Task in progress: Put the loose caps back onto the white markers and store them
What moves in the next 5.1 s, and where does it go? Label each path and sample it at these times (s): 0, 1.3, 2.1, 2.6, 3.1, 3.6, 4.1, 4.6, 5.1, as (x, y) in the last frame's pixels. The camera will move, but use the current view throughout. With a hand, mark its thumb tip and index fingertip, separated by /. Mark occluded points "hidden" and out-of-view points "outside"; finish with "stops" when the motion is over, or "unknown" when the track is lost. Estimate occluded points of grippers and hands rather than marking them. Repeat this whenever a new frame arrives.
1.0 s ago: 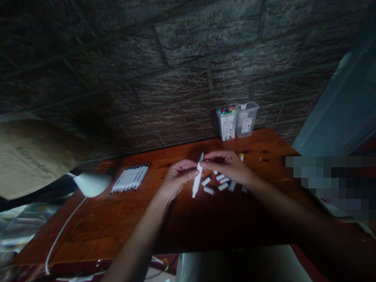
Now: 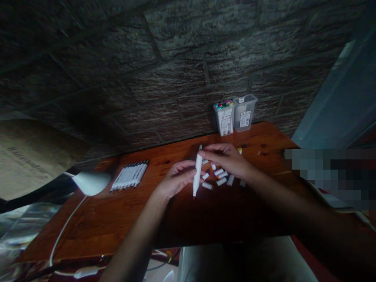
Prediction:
white dual-tip marker: (197, 172) (189, 156) (201, 168) (208, 161) (195, 163) (187, 159) (183, 160) (183, 163) (189, 164)
left hand: (197, 173)/(202, 166) (190, 161)/(194, 155) (201, 172)/(207, 165) (196, 161)/(199, 160) (195, 163)/(197, 158) (186, 156)/(187, 152) (183, 160)/(183, 155) (185, 160)/(183, 156) (193, 167)/(189, 162)
right hand: (200, 155)/(199, 158) (220, 130)/(218, 137) (201, 158)/(200, 160) (206, 149)/(208, 152) (203, 150)/(203, 151) (209, 163)/(206, 160) (212, 168)/(209, 168) (208, 168)/(202, 166) (209, 163)/(206, 163)

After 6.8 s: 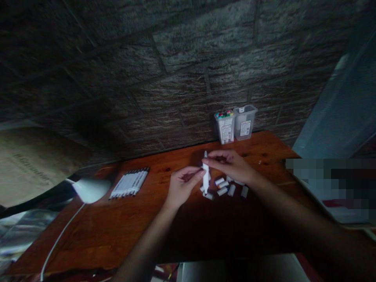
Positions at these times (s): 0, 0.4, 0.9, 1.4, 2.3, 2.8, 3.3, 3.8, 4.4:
white dual-tip marker: (206, 173) (225, 149) (223, 150) (226, 147) (232, 138) (230, 139) (230, 146) (237, 138) (233, 142)
white cap with pink end: (203, 168) (207, 173) (213, 174) (216, 168) (206, 159) stops
left hand: (205, 173)/(203, 171) (211, 179)/(209, 172) (214, 178)/(212, 171) (217, 170)/(218, 168) (208, 165)/(209, 158) (209, 166)/(209, 158) (209, 165)/(210, 161) stops
right hand: (205, 162)/(205, 165) (226, 133)/(225, 147) (224, 136)/(219, 140) (225, 135)/(222, 138) (222, 137)/(218, 140) (216, 147)/(215, 146) (211, 160)/(209, 154) (219, 145)/(220, 141) (214, 154)/(217, 148)

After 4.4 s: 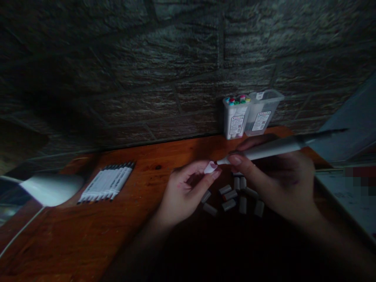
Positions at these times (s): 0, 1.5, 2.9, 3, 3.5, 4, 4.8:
white dual-tip marker: (273, 147) (279, 132) (262, 132) (262, 132) (262, 132) (261, 137) (257, 139)
white cap with pink end: (210, 167) (217, 174) (209, 176) (212, 175) (213, 179) stops
white cap with brown end: (210, 209) (210, 209) (210, 209) (210, 209) (210, 207) (219, 213) (198, 152)
left hand: (218, 175)/(219, 170) (220, 184)/(228, 173) (212, 181)/(218, 168) (213, 181)/(217, 166) (216, 216)/(226, 215) (216, 221)/(227, 218) (195, 156)/(193, 150)
right hand: (231, 163)/(238, 153) (247, 137)/(251, 136) (242, 134)/(241, 145) (241, 135)/(242, 145) (244, 131)/(244, 144) (243, 133)/(242, 145) (243, 139)/(238, 143)

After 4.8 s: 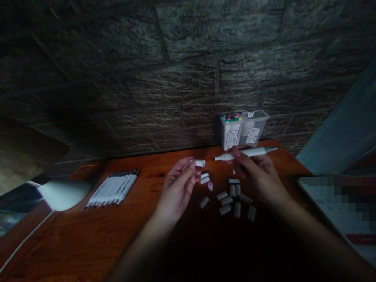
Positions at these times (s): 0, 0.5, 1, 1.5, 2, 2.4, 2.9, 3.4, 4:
white dual-tip marker: (244, 154) (232, 165) (239, 170) (239, 171) (235, 177) (237, 174) (235, 164) (244, 174) (227, 200)
white cap with brown end: (199, 163) (210, 176) (216, 181) (225, 189) (223, 197) (222, 196) (211, 172) (196, 161) (203, 175)
left hand: (197, 166)/(195, 161) (213, 184)/(211, 176) (220, 189)/(219, 179) (229, 203)/(227, 189) (230, 210)/(232, 205) (229, 205)/(228, 208) (214, 177)/(215, 181) (196, 166)/(197, 162) (203, 172)/(204, 176)
right hand: (234, 153)/(230, 157) (223, 163)/(225, 174) (233, 156)/(240, 180) (227, 162)/(236, 177) (225, 167)/(233, 181) (226, 165)/(232, 181) (225, 159)/(234, 176) (229, 160)/(237, 179) (212, 204)/(221, 211)

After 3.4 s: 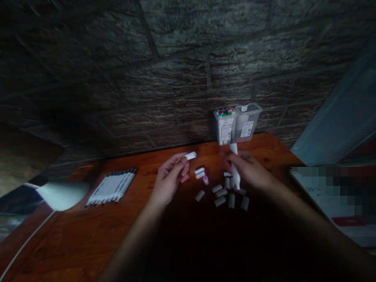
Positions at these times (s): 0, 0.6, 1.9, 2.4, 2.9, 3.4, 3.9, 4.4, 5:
white dual-tip marker: (235, 166) (221, 191) (226, 168) (230, 165) (212, 173) (207, 178) (185, 161) (185, 158) (186, 157)
white cap with brown end: (190, 156) (197, 169) (227, 152) (234, 148) (217, 154) (212, 160) (168, 157) stops
white cap with brown end: (231, 201) (231, 201) (231, 201) (231, 201) (231, 201) (231, 201) (231, 203) (225, 168) (221, 163)
left hand: (188, 161)/(190, 157) (195, 166)/(197, 170) (168, 155)/(187, 160) (183, 161)/(195, 162) (196, 165)/(197, 161) (211, 181)/(215, 175) (189, 161)/(173, 144) (178, 155)/(172, 148) (180, 156)/(173, 148)
right hand: (220, 154)/(229, 172) (205, 196)/(215, 202) (235, 135)/(231, 170) (237, 135)/(231, 162) (212, 158)/(214, 154) (211, 162)/(212, 152) (234, 206)/(231, 206) (231, 172)/(226, 168) (227, 166)/(221, 161)

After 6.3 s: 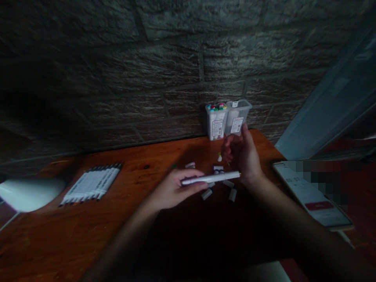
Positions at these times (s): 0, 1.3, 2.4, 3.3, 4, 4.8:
white dual-tip marker: (210, 179) (196, 163) (194, 161) (215, 101) hidden hidden
white cap with brown end: (187, 182) (181, 173) (195, 185) hidden hidden hidden
white cap with brown end: (234, 175) (210, 153) (189, 136) (214, 89) hidden hidden
left hand: (206, 187)/(211, 181) (194, 168)/(199, 162) (168, 150)/(182, 155) (165, 151)/(179, 156) (166, 150)/(178, 154) (164, 149)/(170, 151)
right hand: (247, 122)/(227, 147) (211, 145)/(211, 149) (187, 174)/(187, 168) (218, 100)/(220, 100) (216, 106)/(218, 109) (219, 142)/(217, 151)

